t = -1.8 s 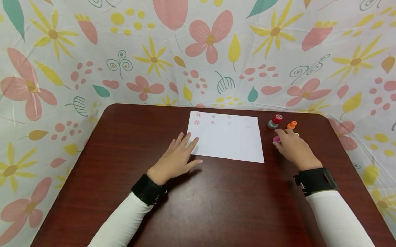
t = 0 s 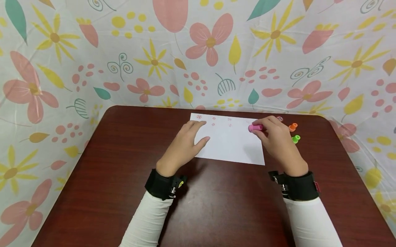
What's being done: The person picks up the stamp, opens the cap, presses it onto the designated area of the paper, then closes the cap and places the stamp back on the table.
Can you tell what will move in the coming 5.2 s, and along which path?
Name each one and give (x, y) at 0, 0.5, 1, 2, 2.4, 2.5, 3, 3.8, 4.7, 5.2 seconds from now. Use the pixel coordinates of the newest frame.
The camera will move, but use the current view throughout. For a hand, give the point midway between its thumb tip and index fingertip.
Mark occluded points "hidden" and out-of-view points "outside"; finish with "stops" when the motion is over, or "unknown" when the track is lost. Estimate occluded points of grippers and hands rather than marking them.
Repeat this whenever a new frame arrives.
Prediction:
pink stamp: (256, 128) (239, 123) (224, 131) (222, 130) (223, 127) (220, 127) (204, 127) (198, 129) (195, 131) (195, 131)
pink stamp cap: (251, 128) (232, 124) (216, 130) (207, 129) (193, 123) (187, 121) (182, 120) stops
left hand: (213, 132) (213, 128) (220, 129) (217, 130) (202, 124) (195, 122) (190, 119) stops
right hand: (259, 129) (244, 124) (228, 132) (226, 132) (227, 128) (223, 128) (207, 128) (201, 129) stops

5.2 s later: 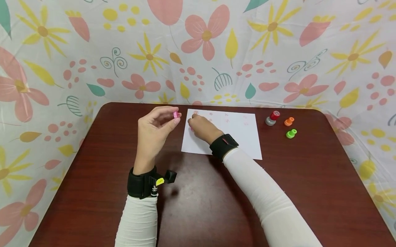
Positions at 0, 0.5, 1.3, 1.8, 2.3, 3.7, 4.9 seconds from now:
pink stamp: (192, 128) (192, 127) (193, 125) (203, 117) (207, 124) (205, 126) (170, 117)
pink stamp cap: (176, 115) (176, 116) (172, 114) (177, 114) (191, 120) (197, 126) (167, 118)
left hand: (185, 115) (185, 116) (180, 113) (185, 114) (200, 120) (207, 127) (177, 117)
right hand: (199, 126) (200, 126) (199, 125) (207, 119) (211, 126) stops

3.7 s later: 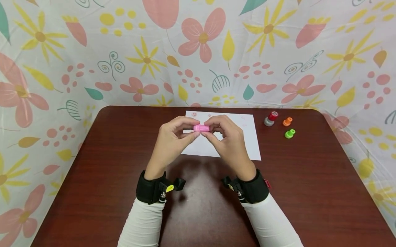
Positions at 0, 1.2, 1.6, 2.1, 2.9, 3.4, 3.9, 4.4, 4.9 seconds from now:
pink stamp: (203, 128) (169, 120) (155, 111) (146, 112) (141, 116) stops
pink stamp cap: (196, 128) (166, 120) hidden hidden hidden hidden hidden (142, 120) (142, 120)
left hand: (206, 129) (175, 120) (161, 113) (152, 113) (148, 115) (152, 110) (164, 119) (184, 139) (198, 149)
right hand: (210, 129) (211, 127) (212, 132) (219, 134) (218, 139) (246, 125) (267, 114) (276, 117) (276, 117)

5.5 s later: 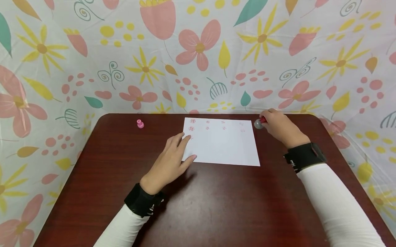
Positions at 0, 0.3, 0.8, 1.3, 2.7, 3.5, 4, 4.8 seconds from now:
red and gray stamp: (262, 121) (252, 122) (235, 128) (223, 132) (222, 134) (222, 134) (220, 135) (224, 130)
gray stamp cap: (258, 125) (246, 124) (223, 129) (209, 132) (207, 133) (208, 134) (206, 134) (187, 126)
left hand: (199, 147) (201, 140) (213, 131) (221, 130) (218, 133) (217, 133) (215, 135) (195, 125)
right hand: (269, 121) (259, 122) (241, 130) (229, 133) (225, 135) (226, 136) (225, 137) (231, 131)

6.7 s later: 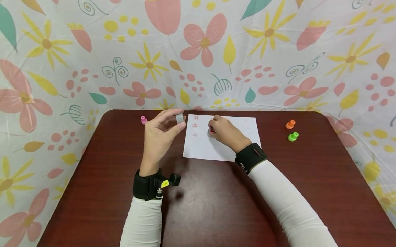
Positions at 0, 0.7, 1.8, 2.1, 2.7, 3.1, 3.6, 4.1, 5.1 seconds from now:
red and gray stamp: (212, 130) (211, 131) (211, 131) (210, 131) (210, 131) (211, 130) (218, 119) (226, 118) (218, 126)
gray stamp cap: (180, 119) (182, 119) (182, 119) (182, 120) (183, 120) (183, 120) (183, 119) (191, 122) (201, 126)
left hand: (189, 117) (191, 118) (191, 118) (191, 118) (192, 119) (192, 119) (192, 119) (201, 121) (212, 127)
right hand: (216, 130) (216, 132) (215, 132) (215, 131) (215, 130) (216, 130) (222, 120) (232, 119) (225, 128)

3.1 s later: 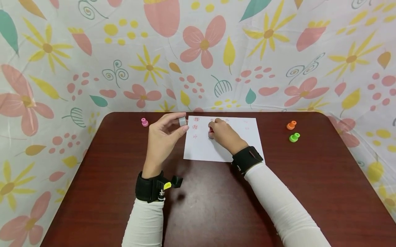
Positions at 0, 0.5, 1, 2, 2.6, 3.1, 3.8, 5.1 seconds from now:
red and gray stamp: (211, 132) (218, 121) (226, 119) (218, 127) (217, 129) (218, 130) (212, 131) (174, 115)
gray stamp cap: (183, 121) (183, 121) (191, 124) (201, 128) (205, 130) (205, 130) (204, 133) hidden
left hand: (192, 121) (192, 121) (201, 123) (212, 128) (215, 130) (216, 130) (212, 131) (183, 118)
right hand: (216, 131) (223, 121) (232, 120) (225, 130) (221, 131) (219, 132) (215, 130) (245, 134)

